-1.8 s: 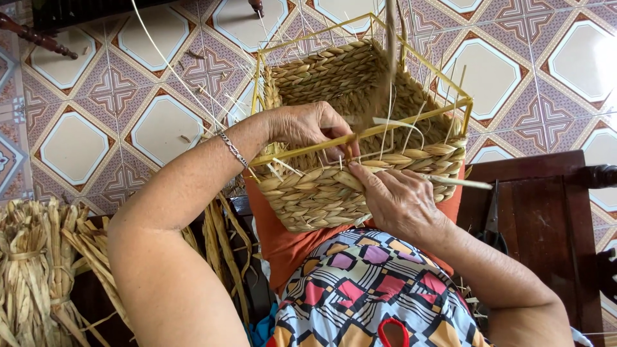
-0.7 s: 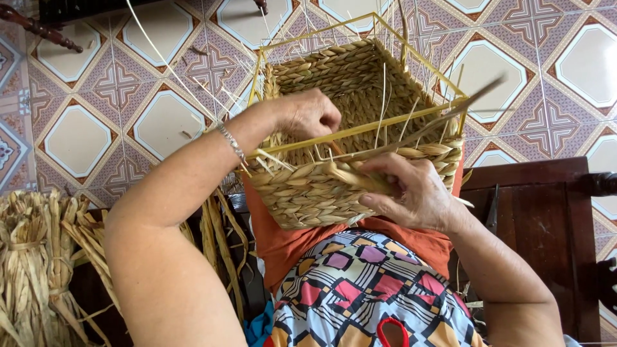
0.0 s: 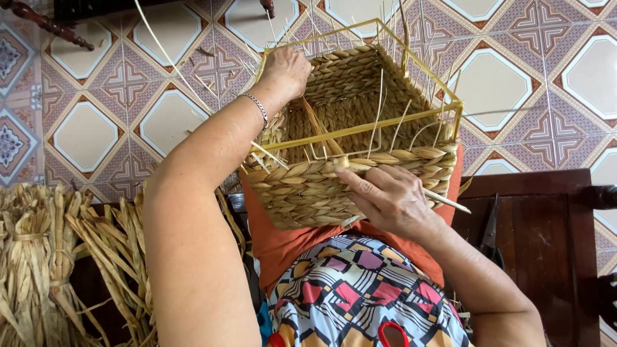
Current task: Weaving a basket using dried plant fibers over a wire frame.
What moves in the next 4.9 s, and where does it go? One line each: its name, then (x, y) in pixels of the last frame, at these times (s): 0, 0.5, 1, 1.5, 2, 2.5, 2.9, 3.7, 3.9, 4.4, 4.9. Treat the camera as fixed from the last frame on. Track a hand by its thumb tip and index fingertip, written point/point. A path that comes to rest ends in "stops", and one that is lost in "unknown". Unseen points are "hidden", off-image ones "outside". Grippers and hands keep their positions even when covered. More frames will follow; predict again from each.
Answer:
woven basket on yellow wire frame: (349, 130) (348, 130) (347, 129) (359, 135) (355, 137) (349, 133) (337, 137) (337, 133) (334, 137) (338, 128) (339, 126)
left hand: (285, 79)/(282, 76) (275, 57)/(276, 44) (305, 83)/(285, 99) (379, 140)/(384, 140) (377, 151)/(390, 145) (301, 53)/(310, 45) (283, 185)/(288, 180) (328, 157)/(316, 128) (323, 145)/(318, 130) (339, 132)/(333, 128) (345, 136)/(357, 124)
right hand: (354, 194)/(339, 166) (353, 182)/(333, 154) (357, 184)/(339, 154) (361, 199)/(354, 181) (405, 155)/(406, 130) (399, 167)/(395, 153) (355, 107)/(371, 108) (336, 194)/(322, 169) (402, 152)/(396, 146) (409, 144)/(413, 137) (403, 143)/(411, 144)

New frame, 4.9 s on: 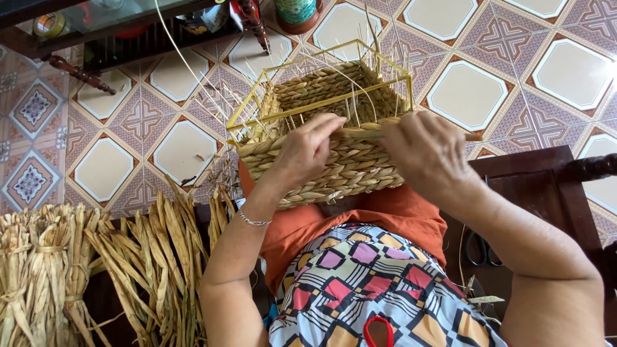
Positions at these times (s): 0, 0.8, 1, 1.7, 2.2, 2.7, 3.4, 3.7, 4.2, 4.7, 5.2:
dried plant fiber strand: hidden hidden hidden hidden (194, 240) (188, 237) (525, 155) (472, 118) (408, 121) (391, 146) hidden
left hand: (332, 137)/(343, 125) (326, 126)/(326, 129) (330, 114)/(325, 116) (265, 154)/(260, 145) (193, 230)/(187, 234) (189, 215)/(190, 216) (324, 149)/(317, 131) (330, 139)/(325, 132) (335, 147)/(327, 151) (337, 118)/(334, 100) (343, 146)/(359, 110)
right hand: (386, 137)/(394, 137) (356, 124)/(379, 119) (385, 123)/(412, 116) (405, 115)/(422, 118) (411, 108)/(410, 102) (389, 108)/(402, 100) (482, 101)/(475, 105) (413, 116)/(419, 107) (341, 136)/(356, 130) (371, 159)/(382, 146) (386, 140)/(395, 131)

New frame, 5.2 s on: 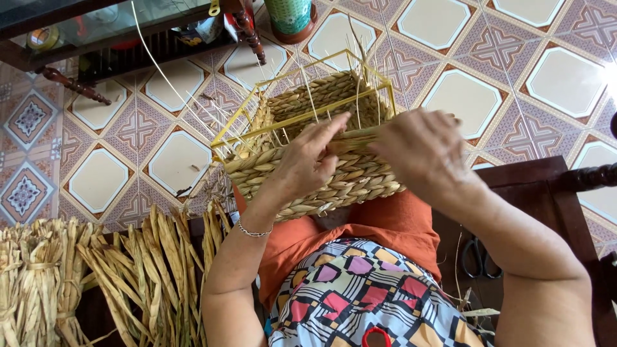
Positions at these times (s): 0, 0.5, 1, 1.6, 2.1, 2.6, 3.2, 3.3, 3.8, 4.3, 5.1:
woven basket on yellow wire frame: (310, 135) (315, 134) (315, 135) (318, 135) (320, 133) (319, 135) (317, 137) (316, 138) (321, 139) stops
left hand: (331, 149)/(345, 113) (350, 140)/(346, 125) (347, 123)/(339, 105) (342, 142)/(357, 122) (372, 141)/(367, 119) (350, 138)/(352, 143) (361, 122)/(365, 108) (363, 128)/(370, 114) (385, 137)/(378, 119) (370, 141)/(366, 145) (380, 146)/(391, 114)
right hand: (371, 144)/(380, 135) (370, 120)/(388, 116) (379, 144)/(400, 145) (391, 156)/(392, 141) (399, 115)/(406, 118) (384, 130)/(402, 126) (409, 158)/(412, 140) (414, 148)/(411, 133) (417, 103)/(411, 100) (390, 125)/(405, 128) (419, 143)/(416, 131)

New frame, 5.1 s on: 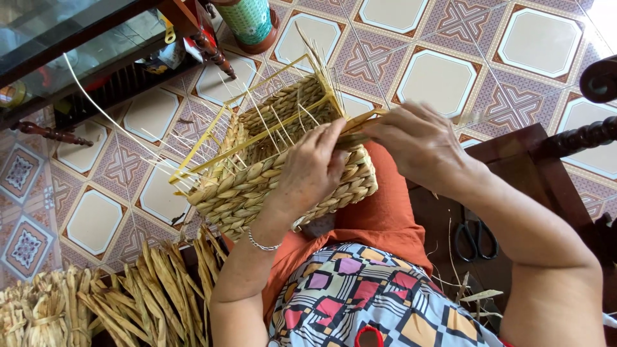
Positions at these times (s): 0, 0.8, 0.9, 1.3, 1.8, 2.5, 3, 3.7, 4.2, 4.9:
woven basket on yellow wire frame: (281, 154) (280, 165) (279, 164) (273, 166) (268, 161) (268, 155) (264, 163) (265, 154) (275, 152) (281, 146)
broad dried plant fiber strand: hidden hidden hidden hidden hidden (201, 289) (168, 262) (370, 172) (459, 84) (376, 119)
left hand: (340, 148)/(342, 116) (326, 142)/(326, 128) (329, 154)/(326, 132) (325, 158)/(327, 137) (198, 230)/(204, 225) (200, 281)/(198, 285) (178, 268)/(182, 266) (321, 176)/(322, 164) (319, 135)/(320, 126) (312, 133)/(319, 129)
right hand: (372, 141)/(365, 130) (342, 122)/(341, 114) (341, 124)/(342, 115) (346, 119)/(348, 114) (344, 112)/(342, 117) (431, 83)/(414, 89) (425, 98)/(387, 115) (415, 123)/(389, 131) (379, 90)/(375, 88) (340, 132)/(332, 129)

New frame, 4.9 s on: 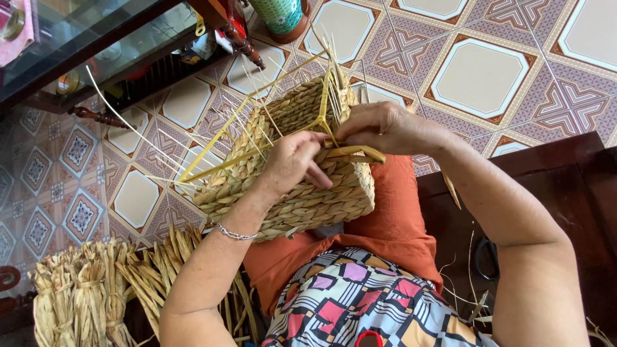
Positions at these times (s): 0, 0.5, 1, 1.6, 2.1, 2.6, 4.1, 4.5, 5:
woven basket on yellow wire frame: (286, 156) (287, 155) (290, 152) (252, 146) (249, 151) (273, 123) (299, 128) (290, 133) (302, 127)
broad dried plant fiber strand: (386, 133) (392, 135) (391, 136) (305, 127) (253, 147) (255, 173) (267, 206) (267, 210) (279, 210)
left hand: (318, 145)/(327, 139) (332, 151)/(339, 155) (351, 147)/(345, 159) (231, 124)/(230, 136) (177, 148)/(175, 163) (169, 163)/(170, 170) (235, 181)/(228, 174) (242, 190)/(234, 183) (238, 188)/(232, 183)
right hand: (347, 145)/(339, 141) (363, 170)/(357, 145) (358, 132)/(356, 128) (358, 96)/(364, 91) (330, 87)/(336, 92) (387, 64)/(395, 59) (240, 177)/(233, 170) (234, 183)/(227, 183) (249, 175)/(255, 174)

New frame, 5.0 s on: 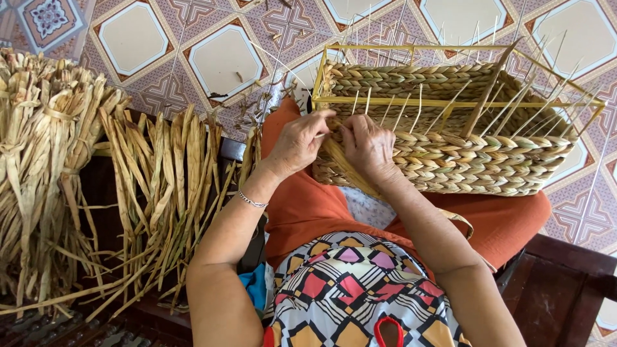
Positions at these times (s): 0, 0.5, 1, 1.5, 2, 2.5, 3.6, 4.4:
woven basket on yellow wire frame: (446, 122) (449, 118) (451, 124) (432, 119) (418, 126) (424, 129) (442, 123) (449, 128)
broad dried plant fiber strand: (366, 183) (363, 189) (378, 198) (375, 194) (361, 197) (361, 197) (372, 198) (371, 198)
thin dried plant fiber strand: hidden hidden hidden hidden hidden (218, 170) (494, 109) (441, 150)
left hand: (326, 131)/(329, 124) (334, 113)/(330, 114) (335, 137)/(338, 127) (335, 127)/(335, 126) (233, 132)/(233, 125) (214, 155)/(213, 152) (337, 131)/(335, 126) (336, 132)/(334, 131)
right hand: (344, 126)/(352, 129) (351, 161)/(359, 160) (373, 115)/(379, 122) (423, 136)/(439, 132) (458, 134)/(492, 104) (456, 157)/(495, 130) (476, 111)/(475, 111) (352, 133)/(356, 134)

